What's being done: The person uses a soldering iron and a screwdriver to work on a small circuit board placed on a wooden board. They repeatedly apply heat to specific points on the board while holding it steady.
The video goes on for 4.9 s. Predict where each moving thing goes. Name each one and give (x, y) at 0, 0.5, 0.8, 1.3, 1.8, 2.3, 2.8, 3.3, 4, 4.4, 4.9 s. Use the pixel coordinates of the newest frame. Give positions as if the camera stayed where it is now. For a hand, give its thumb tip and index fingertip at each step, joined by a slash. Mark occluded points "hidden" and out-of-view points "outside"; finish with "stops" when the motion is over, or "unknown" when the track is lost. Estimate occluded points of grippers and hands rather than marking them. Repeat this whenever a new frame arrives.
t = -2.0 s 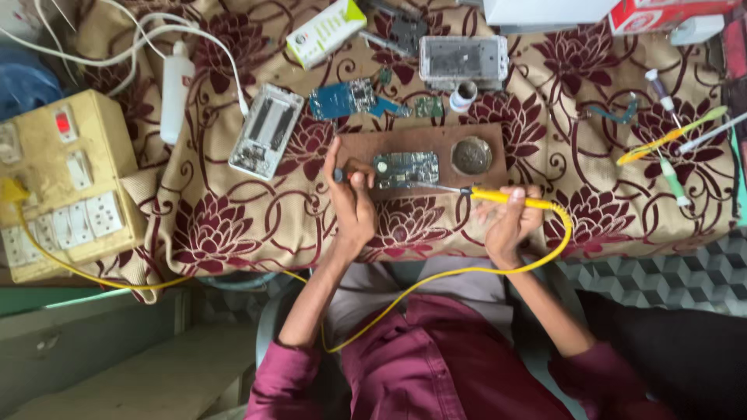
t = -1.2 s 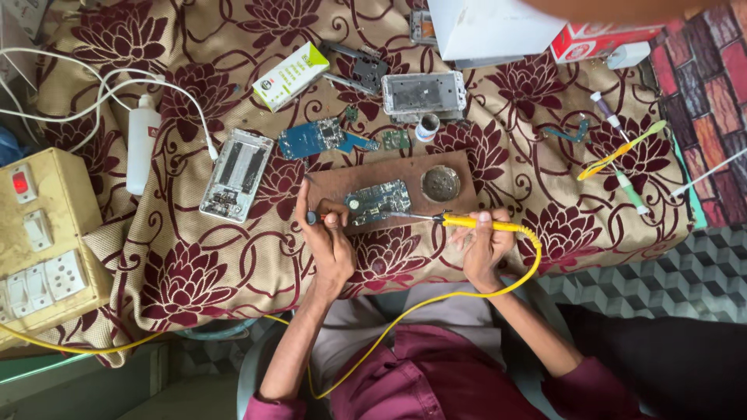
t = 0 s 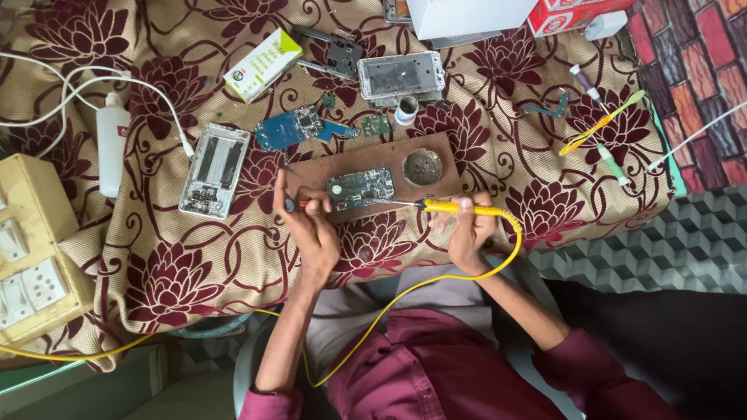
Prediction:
yellow soldering iron: (437, 205) (438, 205) (436, 210) (428, 218) (436, 201) (436, 207) (433, 212) stops
right hand: (467, 202)/(459, 203) (468, 202)/(458, 203) (463, 206)/(457, 207) (454, 220)/(455, 219) (467, 204)/(459, 203) (468, 204)/(460, 204) (461, 210)/(457, 212) stops

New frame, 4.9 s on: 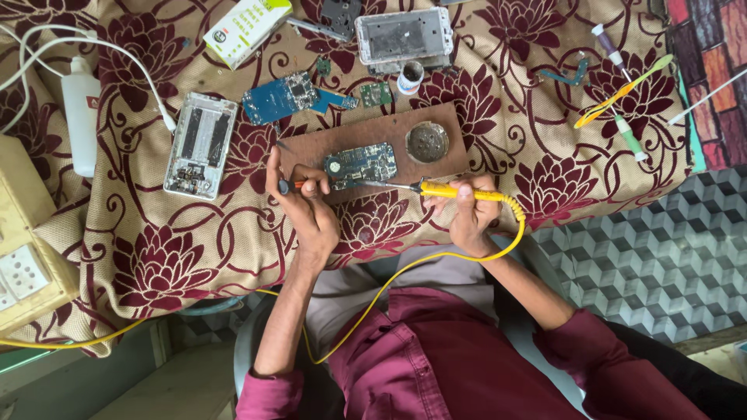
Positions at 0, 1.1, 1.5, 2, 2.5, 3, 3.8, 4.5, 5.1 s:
yellow soldering iron: (433, 188) (434, 187) (434, 191) (434, 189) (432, 190) (472, 175) (483, 155) (479, 155) (485, 157)
left hand: (304, 179)/(277, 151) (302, 177)/(274, 149) (303, 180)/(274, 151) (302, 178)/(275, 149) (302, 177)/(275, 148) (301, 178)/(277, 151) (304, 179)/(282, 151) (307, 232)/(300, 209) (300, 226)/(297, 205)
right hand: (465, 188)/(458, 186) (466, 194)/(460, 190) (466, 193)/(458, 189) (465, 191)/(460, 188) (458, 195)/(454, 190) (512, 178)/(500, 175) (519, 149)/(511, 158) (507, 157)/(508, 161) (510, 155)/(510, 163)

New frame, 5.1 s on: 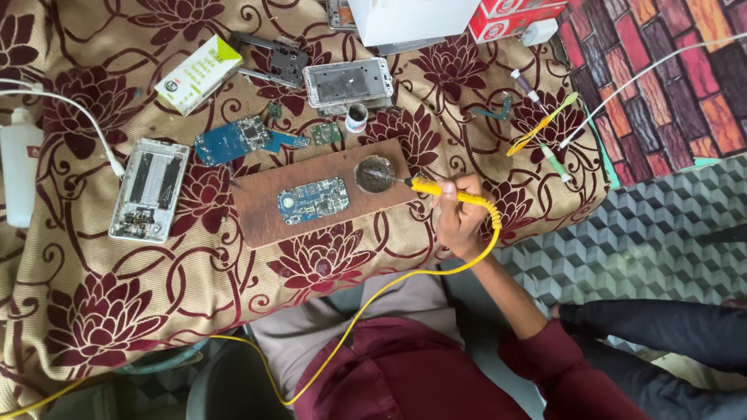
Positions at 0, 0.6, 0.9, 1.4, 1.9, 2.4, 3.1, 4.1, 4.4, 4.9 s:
yellow soldering iron: (425, 187) (427, 186) (421, 187) (422, 189) (425, 189) (443, 174) (432, 177) (447, 171) (437, 169) (451, 168)
black and orange screwdriver: hidden hidden (246, 239) (248, 226) stops
left hand: (247, 269)/(243, 249) (229, 273)/(232, 259) (221, 245)/(227, 237) (235, 226)/(240, 221) (233, 217)/(238, 214) (235, 217)/(240, 213) stops
right hand: (446, 184)/(447, 190) (450, 184)/(451, 190) (446, 186)/(446, 189) (454, 182)/(448, 186) (446, 189)/(450, 189) (480, 169)/(473, 175) (464, 168)/(455, 174) (484, 166)/(471, 170) (472, 160)/(457, 168) (494, 160)/(475, 164)

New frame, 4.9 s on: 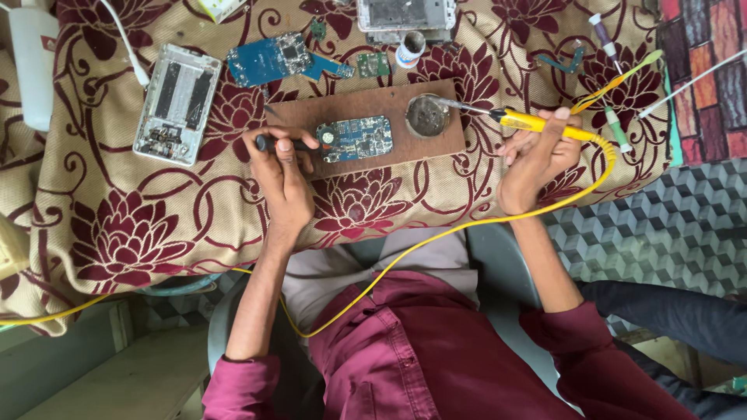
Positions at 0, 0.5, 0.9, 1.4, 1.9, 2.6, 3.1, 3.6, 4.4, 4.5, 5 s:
yellow soldering iron: (514, 119) (451, 151) (441, 157) (441, 160) (440, 159) (429, 161) (426, 168) (403, 153) (436, 144) (434, 145) (427, 156)
right hand: (568, 114)/(540, 118) (489, 153)/(480, 148) (477, 163)/(470, 155) (480, 158)/(469, 158) (478, 161)/(467, 159) (462, 165)/(457, 159) (455, 167)/(456, 167) (425, 144)/(435, 152) (483, 135)/(475, 140) (483, 139)/(474, 144) (469, 158)/(460, 155)

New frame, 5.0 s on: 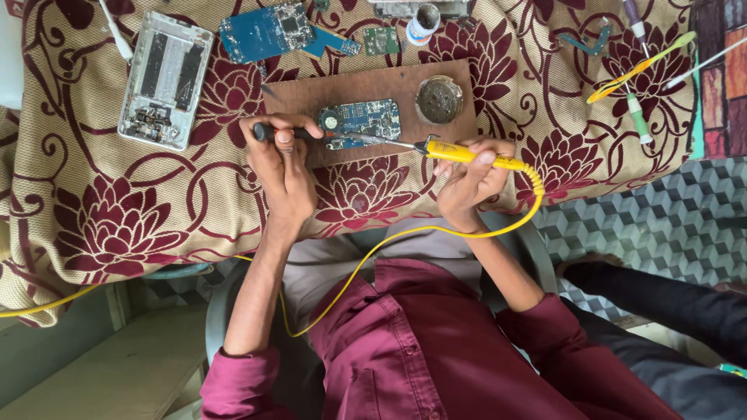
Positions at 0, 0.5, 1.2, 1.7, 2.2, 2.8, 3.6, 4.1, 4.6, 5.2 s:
right hand: (487, 155)/(476, 149) (487, 150)/(475, 147) (489, 146)/(476, 147) (487, 145)/(476, 145) (480, 148)/(471, 152) (482, 146)/(473, 148) (480, 141)/(468, 143) (483, 136)/(473, 139) (484, 140)/(473, 144) (485, 142)/(475, 146)

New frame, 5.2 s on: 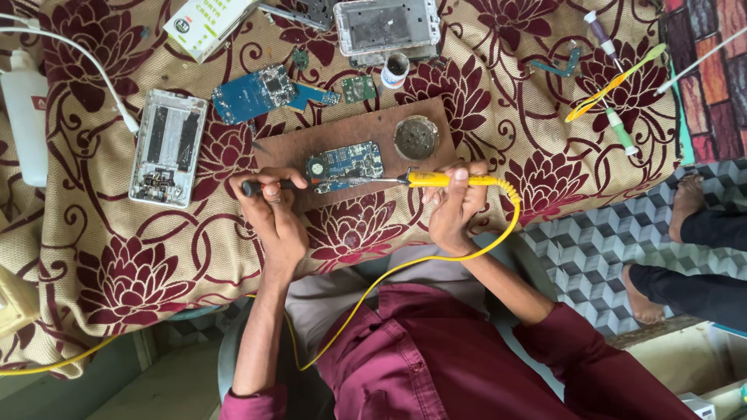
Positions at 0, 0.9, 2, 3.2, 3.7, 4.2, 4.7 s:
yellow soldering iron: (421, 180) (425, 175) (429, 169) (430, 169) (424, 187) (421, 198) (419, 199)
right hand: (463, 170)/(456, 174) (470, 169)/(461, 171) (472, 164)/(463, 164) (467, 164)/(461, 165) (458, 193)/(458, 186) (451, 214)/(458, 201) (451, 213)/(457, 202)

